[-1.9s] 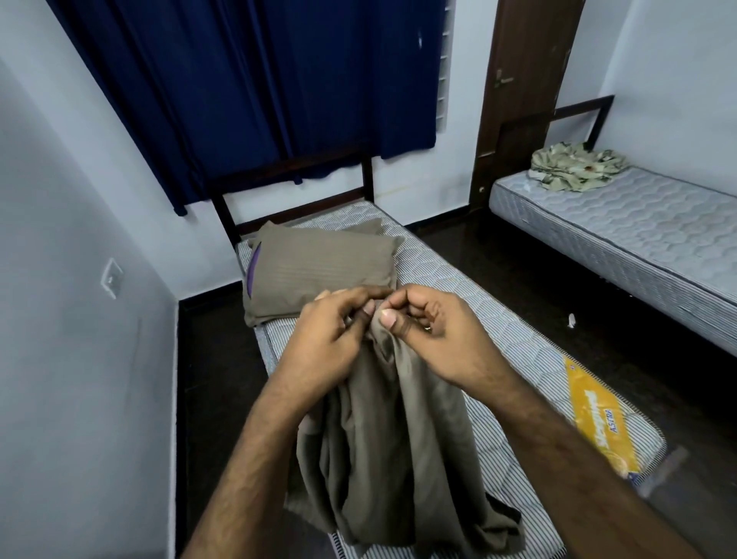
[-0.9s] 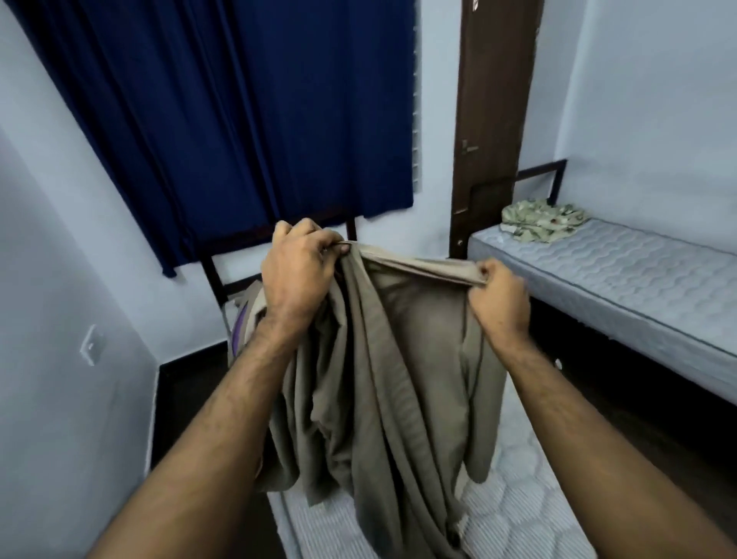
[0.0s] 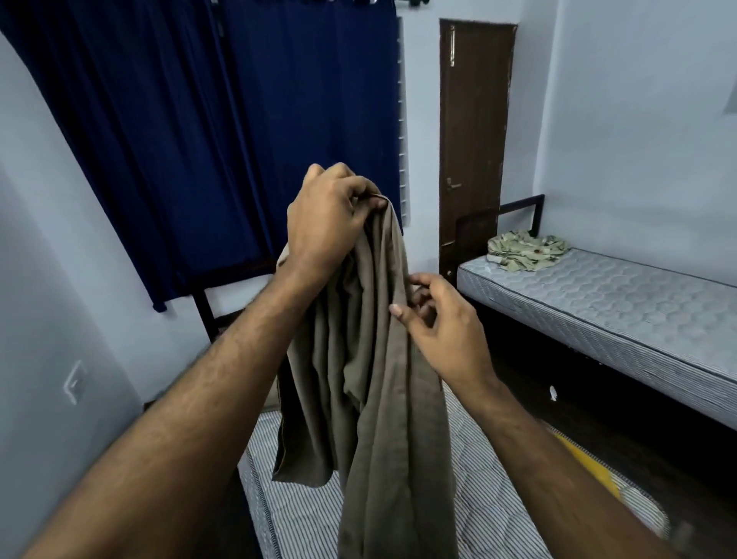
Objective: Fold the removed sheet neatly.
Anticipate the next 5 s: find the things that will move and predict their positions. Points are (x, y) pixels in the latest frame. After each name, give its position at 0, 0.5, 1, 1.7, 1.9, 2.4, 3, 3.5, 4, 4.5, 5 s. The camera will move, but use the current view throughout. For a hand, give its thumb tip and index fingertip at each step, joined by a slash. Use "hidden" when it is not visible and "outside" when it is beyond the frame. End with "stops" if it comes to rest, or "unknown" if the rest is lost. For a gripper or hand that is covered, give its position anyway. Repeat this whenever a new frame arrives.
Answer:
olive-brown bed sheet: (368, 380) (384, 382) (399, 394) (381, 406) (371, 399) (373, 399) (391, 429) (421, 484) (416, 477) (395, 492) (409, 514)
left hand: (377, 191)/(377, 191) (392, 225)/(386, 220) (401, 232)/(398, 226) (352, 231)/(349, 230) (345, 227)/(339, 227) (323, 231)/(321, 233) (328, 291)/(325, 297) (391, 400)/(385, 410) (397, 381)/(356, 384) (359, 402)/(305, 424) (385, 426)/(356, 450)
right hand: (397, 303)/(410, 284) (451, 299)/(434, 290) (405, 311)/(409, 318) (392, 361)/(426, 380) (412, 358)/(424, 386) (439, 344)/(439, 378) (470, 350)/(493, 364) (443, 334)/(439, 333) (453, 322)/(446, 318) (420, 359)/(415, 359) (385, 362)/(384, 360)

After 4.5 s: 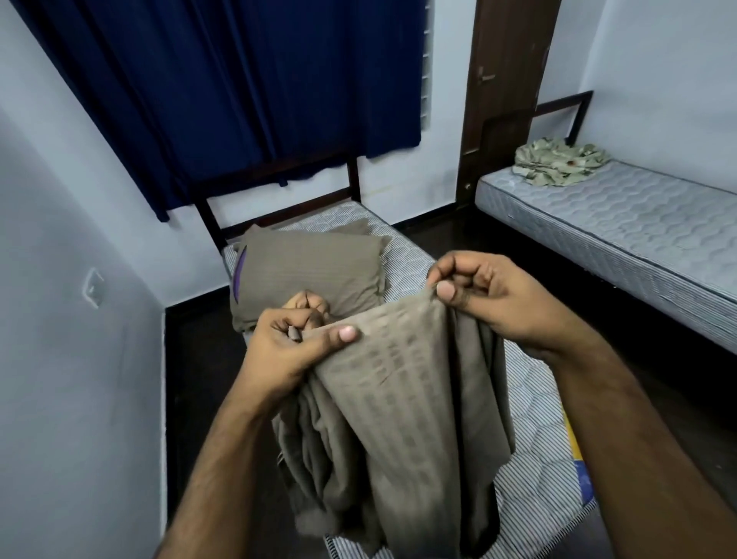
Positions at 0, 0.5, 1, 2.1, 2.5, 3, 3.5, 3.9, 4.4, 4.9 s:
olive-brown bed sheet: (397, 426) (411, 448) (388, 427) (410, 366) (429, 384) (408, 387) (406, 368) (400, 361) (374, 329) (390, 336)
left hand: (363, 334)/(303, 355) (390, 362)/(356, 389) (381, 322)/(339, 292) (443, 256)/(409, 230) (434, 255)/(415, 232) (446, 250)/(408, 228) (447, 239)/(409, 214) (403, 203)/(370, 196) (363, 163)/(339, 167) (316, 169)/(308, 180)
right hand: (434, 290)/(429, 289) (394, 290)/(393, 287) (384, 304)/(389, 307) (466, 284)/(452, 278) (471, 306)/(458, 311) (455, 264)/(435, 250) (461, 282)/(436, 291) (451, 303)/(506, 308) (448, 306)/(464, 331) (447, 322)/(465, 343)

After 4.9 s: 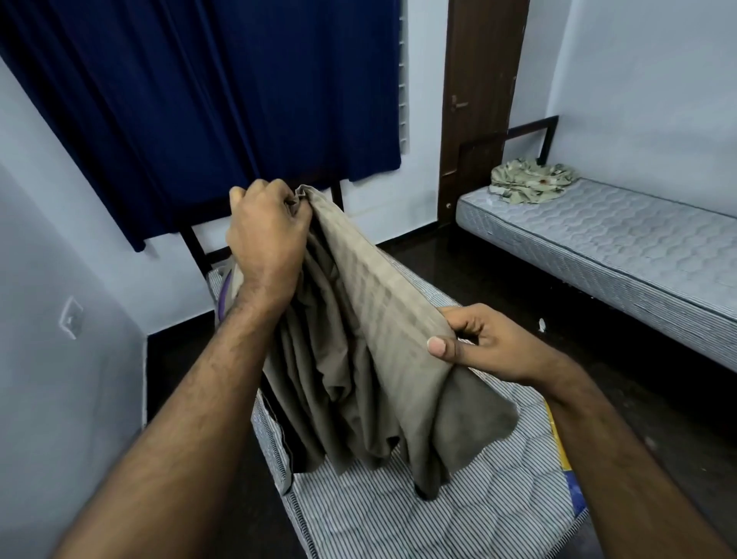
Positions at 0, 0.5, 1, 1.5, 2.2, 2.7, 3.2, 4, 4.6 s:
olive-brown bed sheet: (371, 352) (363, 351) (344, 356) (351, 327) (356, 345) (380, 379) (381, 354) (405, 364) (419, 405)
left hand: (296, 196)/(289, 206) (268, 212)/(264, 221) (250, 213)/(249, 225) (234, 213)/(230, 232) (253, 224)/(244, 245) (273, 219)/(268, 237) (284, 230)/(275, 244) (324, 215)/(318, 229) (435, 226)/(422, 209)
right hand: (423, 336)/(443, 355) (439, 342)/(472, 364) (453, 289)/(461, 323) (504, 246)/(518, 237) (514, 248)/(512, 247) (495, 281)/(459, 277) (506, 248)/(511, 264) (478, 233)/(471, 254) (372, 303)/(395, 222)

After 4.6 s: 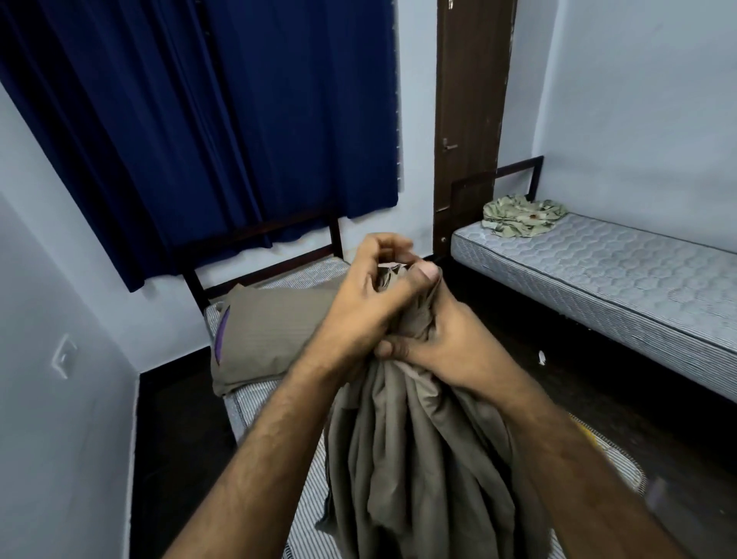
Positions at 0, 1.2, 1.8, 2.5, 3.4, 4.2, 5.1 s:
olive-brown bed sheet: (420, 449) (417, 481) (469, 474) (494, 485) (548, 466) (508, 517) (533, 517)
left hand: (430, 272)/(418, 255) (390, 330)/(397, 334) (402, 369)/(405, 368) (462, 383)/(453, 380) (551, 383)/(527, 392) (503, 351)/(506, 368) (574, 368)/(546, 363)
right hand: (372, 347)/(392, 266) (418, 332)/(442, 324) (533, 412)/(549, 397) (544, 394)/(564, 403) (557, 365)/(565, 363) (531, 381)/(533, 395) (553, 360)/(556, 344)

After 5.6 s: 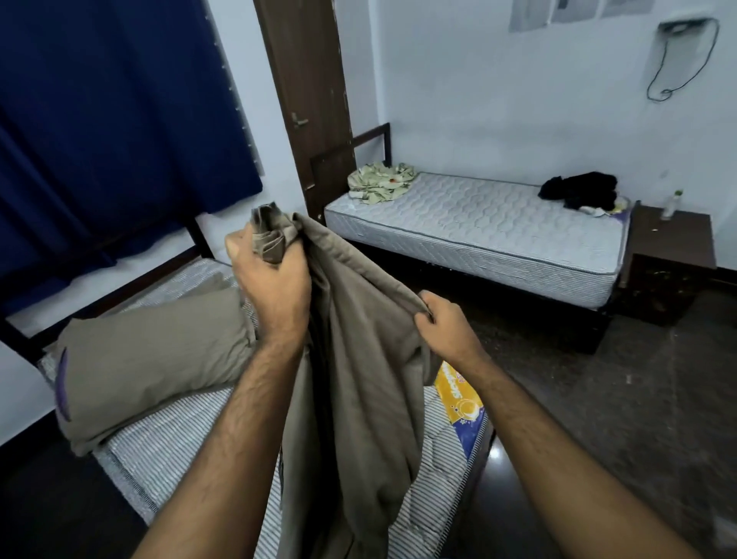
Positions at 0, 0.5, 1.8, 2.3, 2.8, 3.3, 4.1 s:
olive-brown bed sheet: (357, 386) (345, 369) (351, 373) (357, 385) (363, 402) (349, 406) (348, 416)
left hand: (288, 227)/(284, 219) (269, 190)/(258, 184) (215, 267)/(219, 267) (231, 302)/(224, 301) (237, 321)/(234, 324) (169, 342)/(199, 338) (333, 290)/(337, 292)
right hand: (422, 316)/(421, 319) (432, 336)/(436, 328) (480, 263)/(489, 254) (475, 237)/(488, 239) (475, 239)/(495, 244) (460, 265)/(466, 273) (340, 296)/(320, 271)

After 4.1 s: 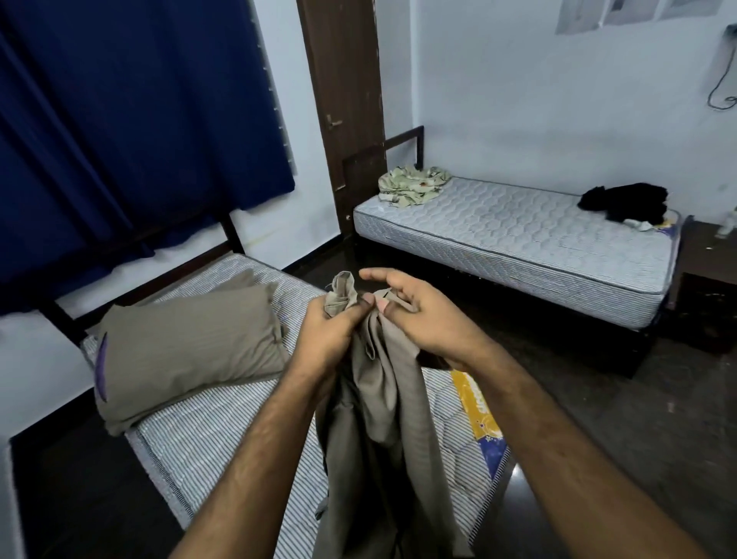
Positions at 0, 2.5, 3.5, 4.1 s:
olive-brown bed sheet: (382, 432) (423, 421) (372, 417) (408, 418)
left hand: (372, 299)/(376, 302) (432, 327)/(432, 330) (382, 245)/(384, 258) (432, 280)/(428, 280)
right hand: (380, 306)/(360, 279) (418, 236)/(414, 239) (393, 301)/(384, 272) (410, 272)/(413, 268)

